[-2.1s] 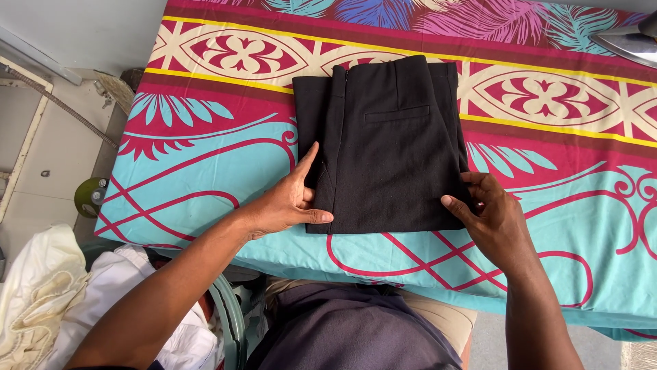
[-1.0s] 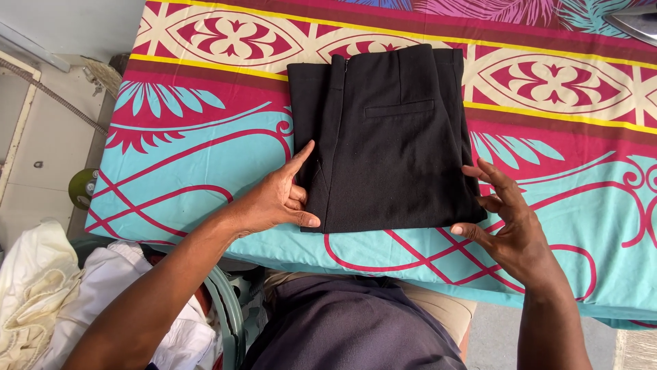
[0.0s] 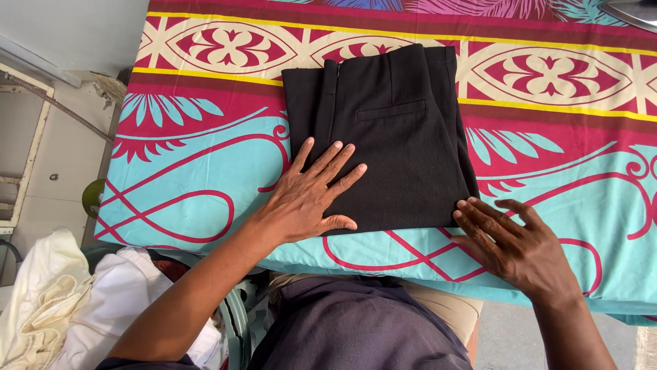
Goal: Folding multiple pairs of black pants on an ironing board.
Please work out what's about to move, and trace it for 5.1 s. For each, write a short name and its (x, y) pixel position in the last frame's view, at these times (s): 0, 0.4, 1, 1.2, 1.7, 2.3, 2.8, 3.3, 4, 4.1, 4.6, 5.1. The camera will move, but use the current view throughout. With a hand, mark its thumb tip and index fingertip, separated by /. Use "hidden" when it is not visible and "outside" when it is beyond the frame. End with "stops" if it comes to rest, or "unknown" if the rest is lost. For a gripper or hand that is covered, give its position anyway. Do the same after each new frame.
black pants with welt pocket: (382, 142) (382, 142) (382, 142) (382, 142) (377, 137) (421, 72) (426, 157) (433, 153) (457, 151) (496, 109) (518, 15) (531, 24)
left hand: (358, 226)/(368, 164) (383, 146)/(383, 100) (375, 190)/(386, 127) (332, 258)/(357, 185) (331, 202)/(329, 203) (286, 98)/(271, 60) (357, 151)/(360, 123) (340, 142)/(312, 101) (381, 123)/(355, 78) (413, 74)/(387, 22) (446, 17)/outside (455, 35)/(420, 5)
right hand: (457, 232)/(455, 213) (380, 186)/(390, 137) (387, 251)/(382, 173) (425, 235)/(420, 200) (361, 224)/(363, 178) outside (499, 168)/(492, 152) (524, 155)/(528, 112) (546, 143)/(559, 83) (597, 84)/(612, 17) (601, 41)/(619, 19) (626, 61)/(623, 40)

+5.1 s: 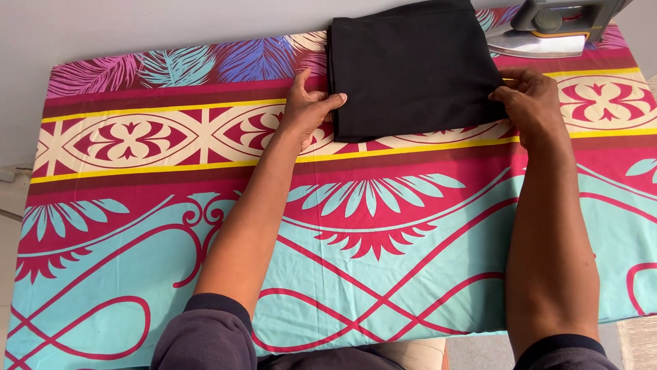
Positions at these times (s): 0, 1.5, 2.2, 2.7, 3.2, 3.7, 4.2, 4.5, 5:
left hand: (343, 96)/(311, 69) (394, 67)/(384, 35) (407, 111)/(391, 64) (372, 150)/(372, 120) (351, 158)/(340, 143) (353, 147)/(352, 121) (349, 147)/(346, 149) (359, 155)/(346, 149) (373, 145)/(373, 130)
right hand: (499, 94)/(493, 75) (393, 54)/(399, 25) (415, 78)/(415, 42) (387, 147)/(379, 124) (360, 144)/(363, 135) (362, 143)/(367, 140) (406, 140)/(413, 133) (441, 121)/(445, 121) (430, 103)/(443, 71)

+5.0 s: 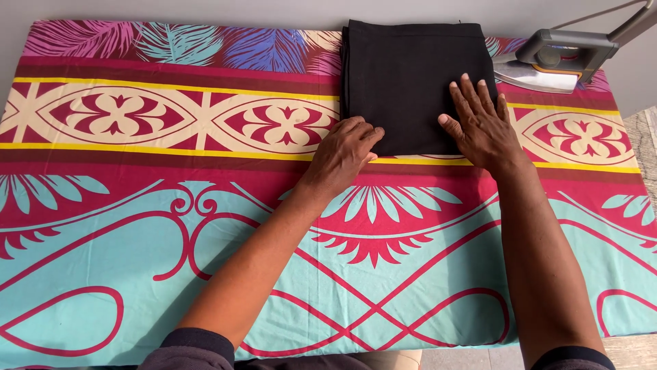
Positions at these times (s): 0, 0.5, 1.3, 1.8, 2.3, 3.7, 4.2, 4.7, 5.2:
black elastic-waist pants: hidden hidden outside outside outside (138, 202) outside (271, 214) (240, 290)
left hand: (377, 152)/(379, 137) (408, 116)/(396, 86) (271, 179)/(241, 129) unknown
right hand: (439, 118)/(453, 89) (416, 113)/(422, 85) (279, 189)/(265, 143) outside outside (227, 71)/(204, 55) unknown

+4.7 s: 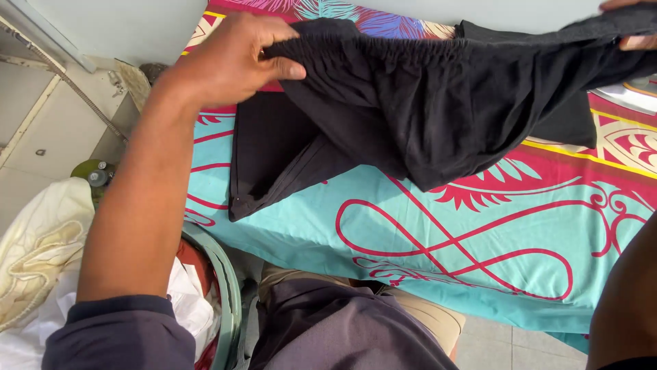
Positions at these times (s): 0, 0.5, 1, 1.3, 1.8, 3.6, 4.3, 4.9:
black elastic-waist pants: (411, 113) (412, 126) (395, 153) (390, 143) (386, 142) (397, 122) (396, 126) (392, 170)
left hand: (310, 67)/(275, 63) (414, 59)/(392, 61) (449, 102)/(429, 112) (419, 89)/(416, 36) (397, 97)/(394, 95) (223, 143)/(221, 120) (170, 105)/(183, 94) (239, 101)/(231, 72)
right hand: (619, 47)/(591, 24) (534, 63)/(520, 63) (479, 94)/(453, 100) (457, 110)/(465, 82) (431, 121)/(433, 111) (603, 172)/(603, 140) (615, 207)/(601, 184) (555, 170)/(568, 149)

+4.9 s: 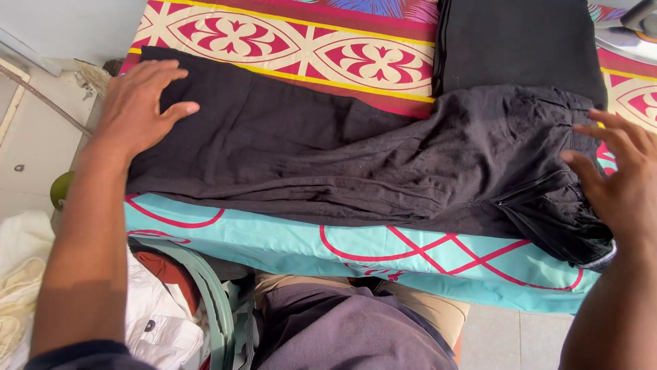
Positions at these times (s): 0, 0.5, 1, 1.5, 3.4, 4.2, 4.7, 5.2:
black elastic-waist pants: (380, 164) (375, 161) (377, 103) (375, 107) (344, 64) (367, 174) (365, 182) (376, 152)
left hand: (195, 108)/(182, 75) (193, 87)/(174, 64) (202, 76)/(186, 40) (179, 135)/(174, 131) (40, 48)/(39, 36) (111, 97)/(123, 86) (168, 44)/(154, 22) outside
right hand: (561, 153)/(576, 128) (550, 120)/(563, 99) (551, 90)/(572, 59) (595, 190)/(573, 148) (600, 154)/(583, 134) (578, 235)/(565, 218) (548, 131)/(563, 114) (598, 59)/(609, 55)

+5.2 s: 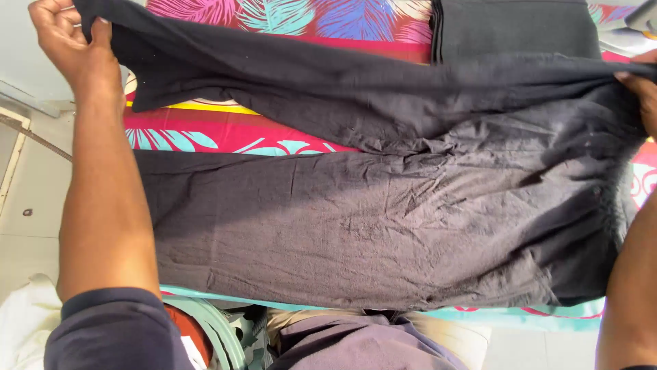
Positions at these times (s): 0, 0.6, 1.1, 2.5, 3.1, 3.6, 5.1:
black elastic-waist pants: (380, 180) (378, 179) (382, 186) (367, 174) (377, 179) (340, 184) (306, 193)
left hand: (99, 27)/(70, 8) (189, 55)/(168, 46) (190, 63)/(170, 46) (150, 90)/(123, 67) (137, 87)/(108, 76) (150, 88)/(112, 66) (99, 74)/(64, 57)
right hand: (610, 71)/(622, 67) (549, 87)/(534, 66) (445, 224)/(436, 218) (525, 75)/(535, 35) (528, 53)/(514, 31) (266, 33)/(268, 8) (229, 189)/(212, 159)

